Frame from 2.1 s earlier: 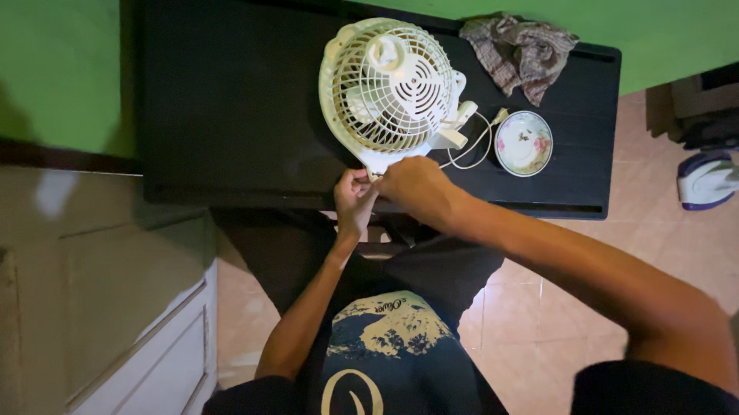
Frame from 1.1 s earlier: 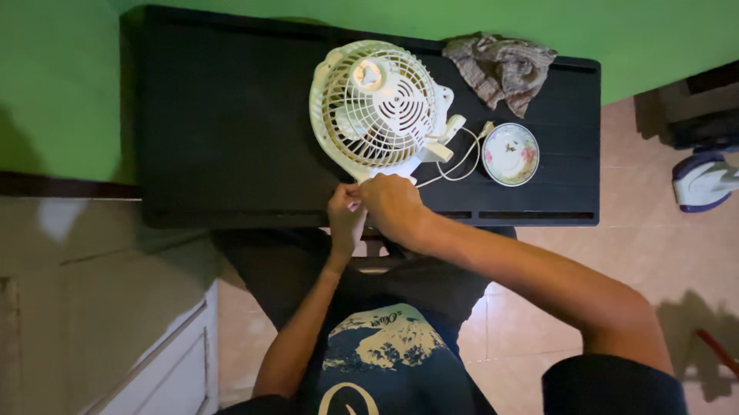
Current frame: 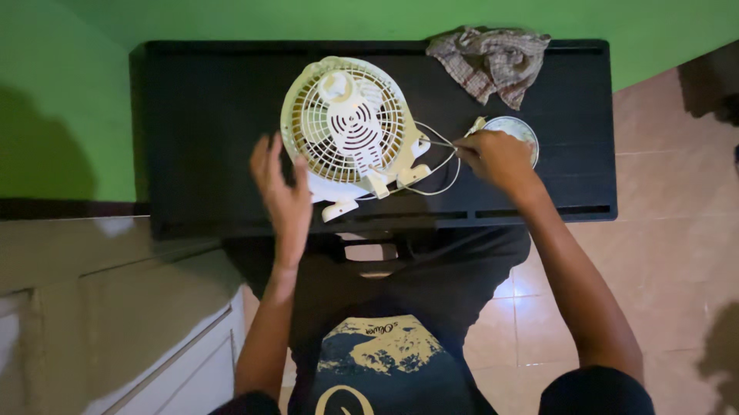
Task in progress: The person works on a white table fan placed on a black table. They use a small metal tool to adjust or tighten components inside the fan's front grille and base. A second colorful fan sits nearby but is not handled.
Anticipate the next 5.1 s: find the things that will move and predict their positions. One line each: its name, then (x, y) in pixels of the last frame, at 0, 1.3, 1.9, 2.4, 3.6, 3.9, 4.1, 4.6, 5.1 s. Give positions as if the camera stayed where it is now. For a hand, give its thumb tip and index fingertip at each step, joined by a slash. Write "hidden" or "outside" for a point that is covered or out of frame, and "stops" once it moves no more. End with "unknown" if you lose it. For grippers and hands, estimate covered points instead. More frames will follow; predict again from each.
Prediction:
white table fan: (349, 129) (348, 135) (348, 135) (348, 130) (344, 132) (344, 140) stops
small metal screwdriver: (450, 144) (415, 127) (420, 132) (506, 131) (502, 137) (491, 137) (496, 134) (483, 122) (404, 127)
left hand: (302, 162)/(281, 141) (391, 126)/(357, 80) (390, 127)/(356, 84) (386, 121)/(357, 78) (389, 137)/(389, 99) (380, 137)/(386, 113) (380, 153)/(387, 134) (385, 155)/(391, 137) (389, 156)/(393, 136)
right hand: (458, 155)/(458, 147) (432, 150)/(429, 145) (437, 142)/(439, 142) (496, 150)/(508, 144) (503, 152)/(505, 147) (496, 149)/(501, 145) (501, 146)/(504, 145) (479, 148)/(478, 149) (413, 142)/(414, 138)

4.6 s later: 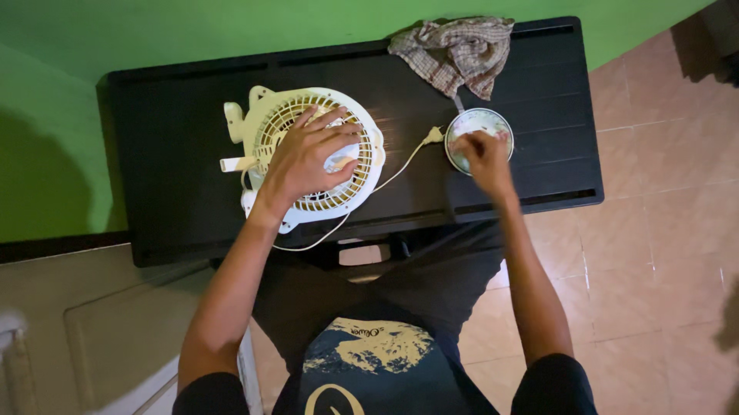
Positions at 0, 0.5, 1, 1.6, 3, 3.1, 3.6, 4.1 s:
small metal screwdriver: (462, 113) (377, 128) (376, 126) (396, 118) (382, 124) (380, 125) (383, 126) (405, 119)
right hand: (460, 141)/(461, 142) (387, 142)/(389, 138) (384, 145)/(386, 139) (391, 142)/(392, 143) (385, 142)/(386, 139) (385, 142)/(387, 138) (386, 143)/(386, 139) (392, 142)/(391, 135)

